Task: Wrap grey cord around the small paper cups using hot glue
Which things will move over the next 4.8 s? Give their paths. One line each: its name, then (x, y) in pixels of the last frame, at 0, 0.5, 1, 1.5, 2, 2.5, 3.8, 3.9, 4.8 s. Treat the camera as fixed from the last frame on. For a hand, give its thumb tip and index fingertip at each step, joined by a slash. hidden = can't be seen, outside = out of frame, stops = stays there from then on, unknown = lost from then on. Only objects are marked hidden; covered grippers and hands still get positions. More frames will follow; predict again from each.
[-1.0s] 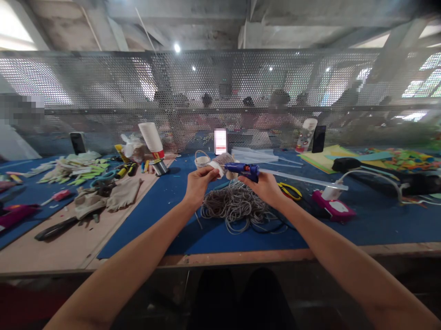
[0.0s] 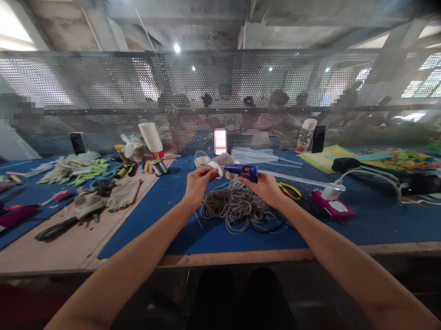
paper cup partly wrapped in grey cord: (222, 163) (220, 163) (220, 162) (219, 162) (220, 165) (223, 166) (228, 169) stops
blue hot glue gun: (244, 171) (243, 171) (243, 172) (242, 173) (245, 170) (250, 159) (275, 178) stops
left hand: (220, 170)/(218, 172) (217, 168)/(217, 170) (216, 167)/(215, 169) (215, 166)/(213, 168) (213, 167)/(212, 168) (217, 168)/(215, 170) (220, 171)/(219, 172) (220, 170)/(219, 171) (226, 174)/(225, 178)
right hand: (241, 177)/(243, 175) (240, 179)/(243, 175) (240, 179)/(243, 176) (240, 179)/(243, 175) (241, 178)/(246, 182) (252, 165)/(252, 171) (252, 169)/(252, 172) (242, 176)/(241, 177) (239, 179)/(238, 180)

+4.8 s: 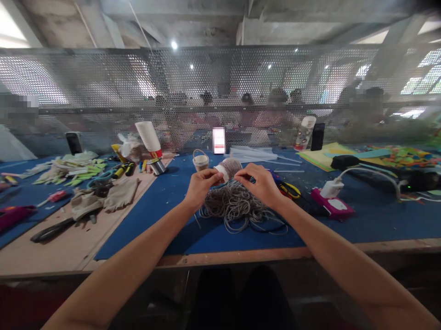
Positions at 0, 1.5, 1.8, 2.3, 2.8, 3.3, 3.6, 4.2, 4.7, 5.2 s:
paper cup partly wrapped in grey cord: (228, 170) (233, 178) (234, 179) (235, 181) (236, 183) (238, 185) (238, 185) (234, 176) (236, 169) (236, 169)
left hand: (224, 173)/(223, 177) (232, 182)/(231, 184) (232, 182)/(231, 183) (232, 183)/(232, 186) (234, 185)/(232, 188) (234, 187)/(232, 190) (234, 187)/(233, 191) (224, 173)/(224, 177) stops
right hand: (237, 178)/(236, 179) (237, 173)/(238, 174) (238, 172)/(238, 173) (239, 172)/(239, 173) (239, 171)/(240, 173) (238, 172)/(239, 174) (240, 170)/(241, 173) (242, 171)/(241, 170) (248, 163)/(246, 171) (246, 164)/(247, 171)

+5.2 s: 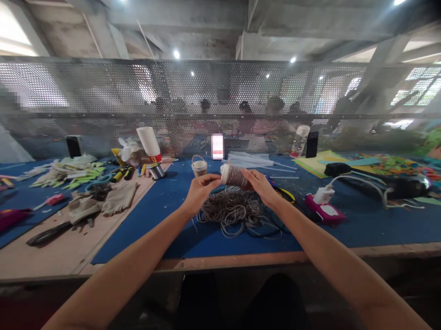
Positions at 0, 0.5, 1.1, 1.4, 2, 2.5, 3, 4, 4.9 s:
right hand: (243, 170)/(244, 177) (241, 172)/(243, 175) (240, 174)/(241, 170) (241, 175)/(240, 169) (239, 181)/(238, 170) (240, 182)/(238, 170) (239, 181)/(236, 171) (240, 180)/(236, 170) (249, 170)/(245, 165)

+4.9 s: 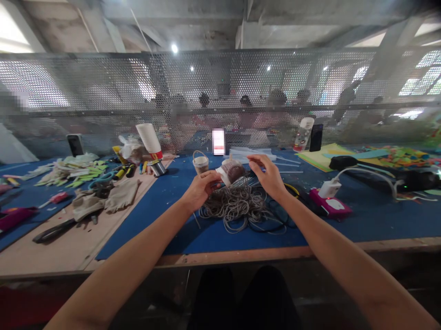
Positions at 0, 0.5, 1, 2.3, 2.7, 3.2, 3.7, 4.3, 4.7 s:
paper cup partly wrapped in grey cord: (230, 172) (226, 169) (226, 169) (224, 167) (222, 166) stops
blue hot glue gun: (270, 175) (268, 174) (268, 172) (251, 159) (247, 168) (243, 171) stops
right hand: (252, 164)/(247, 159) (269, 171)/(273, 173) (270, 174)/(274, 177) (247, 168)/(246, 176) (240, 174)/(244, 178) (237, 177)/(242, 175) stops

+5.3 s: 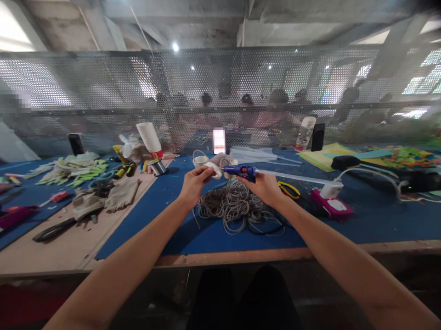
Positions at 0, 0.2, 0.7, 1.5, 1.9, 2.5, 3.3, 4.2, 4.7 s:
paper cup partly wrapped in grey cord: (218, 164) (218, 164) (217, 165) (221, 166) (221, 167) (225, 169) (229, 171) (231, 177) (232, 179)
blue hot glue gun: (242, 171) (242, 172) (241, 172) (251, 158) (261, 161) (264, 172) hidden hidden hidden
left hand: (215, 168)/(213, 170) (214, 168)/(213, 169) (213, 167)/(212, 169) (215, 169)/(214, 171) (215, 169)/(214, 170) (218, 171)/(217, 173) (222, 176)/(223, 177) (227, 178)/(227, 180) (228, 180)/(229, 182)
right hand: (239, 177)/(244, 172) (240, 177)/(245, 173) (240, 178)/(245, 175) (252, 163)/(252, 170) (258, 165)/(260, 172) (263, 172)/(271, 178) (243, 175)/(237, 168) (241, 174)/(239, 174) (239, 174)/(238, 175)

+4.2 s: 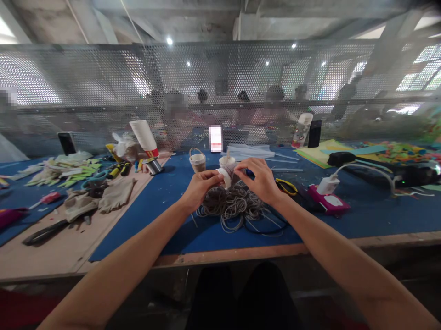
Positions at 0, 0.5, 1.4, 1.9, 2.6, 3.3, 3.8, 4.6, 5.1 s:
left hand: (224, 176)/(224, 178) (225, 178)/(226, 180) (229, 182)/(229, 182) (229, 182)/(228, 183) (230, 184)/(230, 184) (231, 185)/(230, 186) (231, 188)/(230, 188) (219, 173)/(219, 175) (217, 171)/(219, 172)
right hand: (238, 172)/(236, 172) (236, 172)/(235, 173) (236, 172)/(234, 172) (235, 173)/(234, 172) (235, 173)/(234, 172) (234, 173)/(233, 172) (235, 173)/(233, 173) (240, 165)/(237, 158) (240, 165)/(238, 159)

